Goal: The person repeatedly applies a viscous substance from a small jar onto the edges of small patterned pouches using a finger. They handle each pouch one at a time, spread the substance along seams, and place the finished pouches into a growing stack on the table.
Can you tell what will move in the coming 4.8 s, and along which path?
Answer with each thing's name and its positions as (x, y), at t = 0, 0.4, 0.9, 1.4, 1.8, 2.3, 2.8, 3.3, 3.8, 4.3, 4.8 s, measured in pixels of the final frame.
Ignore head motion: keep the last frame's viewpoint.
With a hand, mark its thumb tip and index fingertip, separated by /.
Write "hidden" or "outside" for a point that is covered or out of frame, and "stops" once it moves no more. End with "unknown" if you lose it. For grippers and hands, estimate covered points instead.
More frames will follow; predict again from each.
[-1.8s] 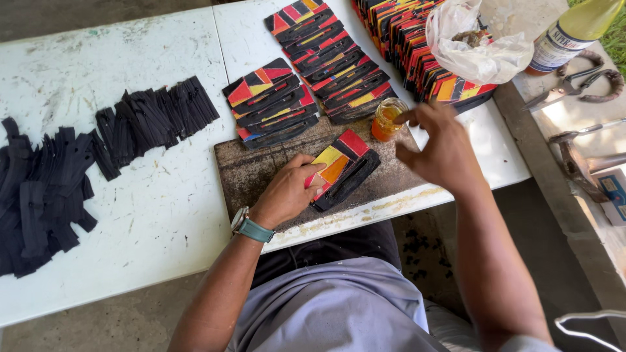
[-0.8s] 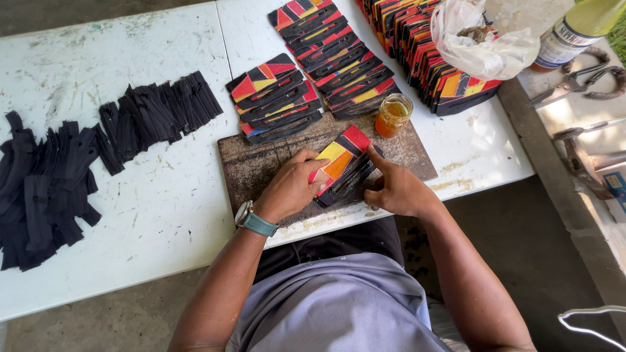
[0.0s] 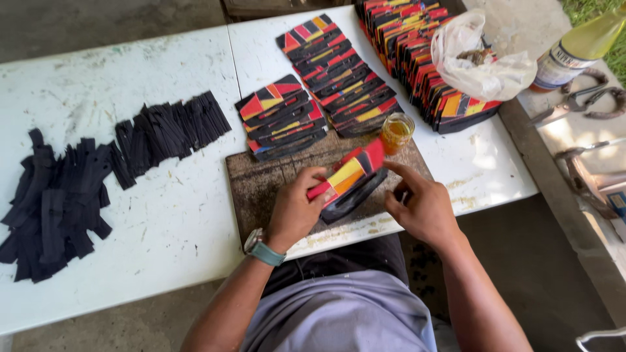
red, yellow and orange patchwork pouch: (349, 177) (269, 67) (269, 82) (258, 86) stops
red patchwork pouch with grey patch: (356, 198) (356, 198) (356, 198) (356, 198) (350, 178) (349, 183) stops
left hand: (327, 193)/(323, 171) (249, 77)/(242, 69) (252, 78)/(230, 60) (315, 173)/(317, 157) (319, 201)/(327, 184) (321, 203)/(326, 187) (319, 203)/(328, 187) (318, 203)/(328, 188) (321, 204)/(325, 179) (321, 203)/(315, 173) (318, 204)/(326, 180)
right hand: (387, 194)/(385, 162) (403, 194)/(405, 168) (402, 148)/(404, 121) (417, 155)/(416, 131) (389, 233)/(378, 170) (373, 243)/(365, 185) (361, 243)/(345, 205) (397, 196)/(380, 173) (390, 189)/(381, 167) (406, 149)/(403, 135) (401, 159)/(404, 126)

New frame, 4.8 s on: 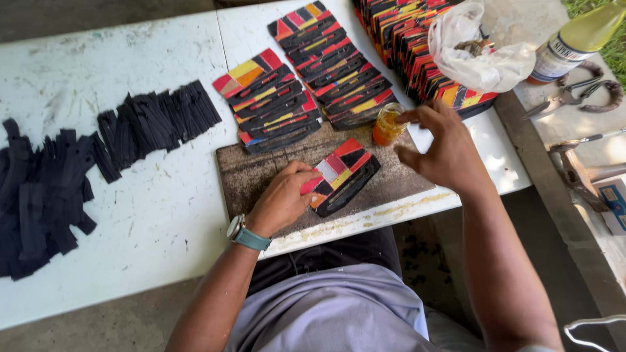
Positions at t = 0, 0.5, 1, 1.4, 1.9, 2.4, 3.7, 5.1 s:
red patchwork pouch with grey patch: (340, 176) (340, 175) (340, 174) (340, 174) (341, 174) (343, 175) (247, 63) (247, 59)
bunch of patchwork pouches: (466, 99) (466, 99) (466, 99) (466, 99) (466, 99) (466, 99) (466, 99) (509, 116)
left hand: (313, 198)/(320, 174) (315, 198)/(320, 172) (313, 196)/(319, 172) (315, 197)/(319, 173) (314, 197)/(319, 171) (319, 197)/(306, 167) (224, 59)/(206, 42) (268, 175)/(240, 147)
right hand: (397, 151)/(399, 117) (365, 220)/(367, 163) (351, 239)/(336, 188) (353, 220)/(330, 196) (354, 227)/(332, 199) (382, 191)/(372, 167) (434, 136)/(502, 112) (518, 142)/(610, 121)

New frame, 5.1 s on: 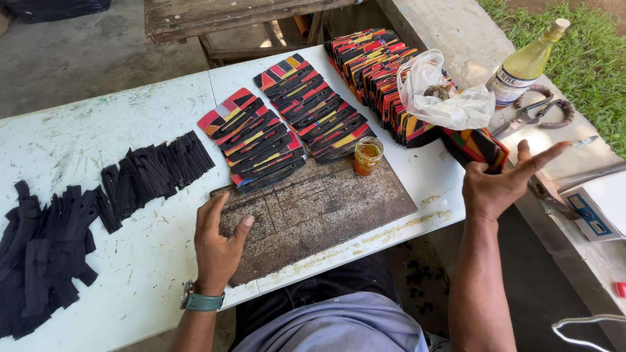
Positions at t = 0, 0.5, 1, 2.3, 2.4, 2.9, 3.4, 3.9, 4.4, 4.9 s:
bunch of patchwork pouches: (476, 150) (492, 193) (375, 228) (333, 239) (331, 239) (328, 236) (332, 224) (328, 222) (335, 225) (325, 217)
crumpled white plastic bag: (443, 96) (443, 96) (443, 96) (448, 149) (451, 151) (449, 159) stops
left hand: (251, 219)/(225, 194) (327, 248)/(311, 214) (366, 242)/(363, 213) (319, 251)/(309, 219) (318, 252)/(308, 218) (314, 251)/(303, 217) (312, 242)/(313, 217) (319, 240)/(313, 213) (316, 246)/(317, 220) (305, 217)/(294, 201)
right hand: (487, 174)/(559, 153) (530, 209)/(618, 185) (384, 257)/(424, 213) (476, 147)/(492, 103) (478, 148)/(480, 108) (440, 183)/(496, 151) (381, 221)/(438, 168) (352, 222)/(384, 165) (353, 225)/(375, 170) (369, 178)/(369, 153)

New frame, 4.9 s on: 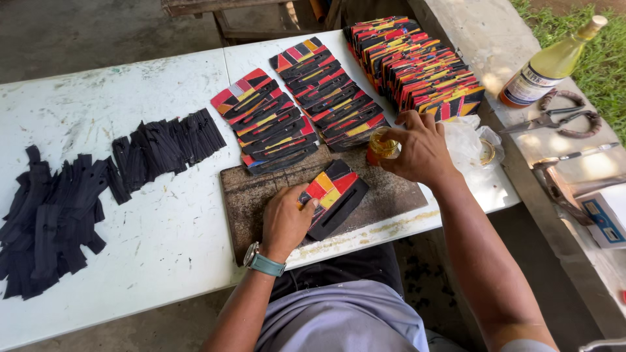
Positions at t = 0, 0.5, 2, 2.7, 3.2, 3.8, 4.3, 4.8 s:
left hand: (315, 202)/(305, 186) (317, 200)/(314, 181) (318, 215)/(318, 190) stops
right hand: (380, 167)/(382, 142) (393, 171)/(393, 143) (335, 278)/(322, 225) (371, 215)/(359, 195) (341, 251)/(320, 226) (394, 159)/(390, 141) (389, 161)/(384, 145) (362, 242)/(353, 181)

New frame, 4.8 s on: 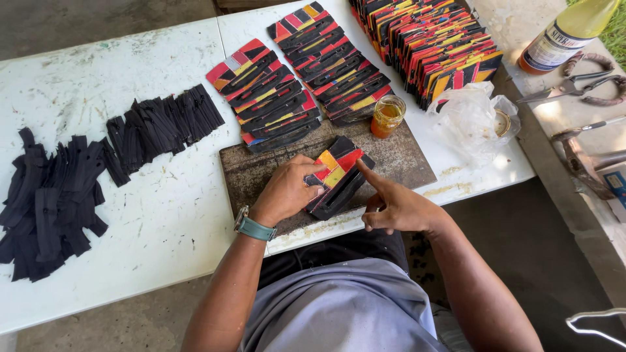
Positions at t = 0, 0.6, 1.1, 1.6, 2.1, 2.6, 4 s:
right hand: (369, 219)/(359, 156) (354, 237)/(343, 184) (382, 138)/(384, 109) (394, 158)/(389, 132) (355, 236)/(328, 188) (345, 236)/(322, 195) (371, 190)/(361, 165)

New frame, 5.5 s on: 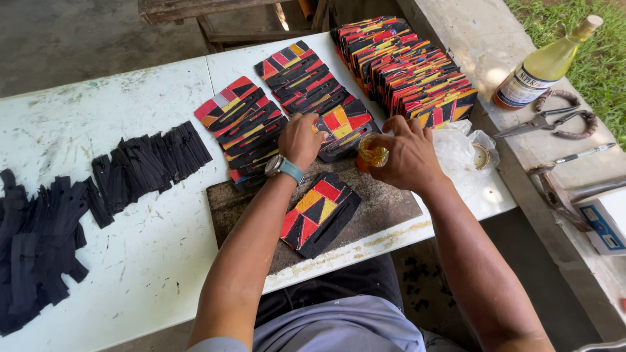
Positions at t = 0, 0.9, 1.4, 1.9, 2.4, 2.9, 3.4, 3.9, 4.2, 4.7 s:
black, yellow and red patchwork pouch: (342, 124) (329, 138) stops
left hand: (324, 133)/(314, 116) (297, 243)/(305, 222) stops
right hand: (367, 173)/(373, 151) (355, 274)/(346, 206) (345, 288)/(332, 223) (329, 297)/(307, 251) (359, 233)/(344, 204) (365, 226)/(350, 205) (380, 173)/(376, 154) (372, 183)/(369, 155) (350, 275)/(337, 216) (335, 294)/(324, 239)

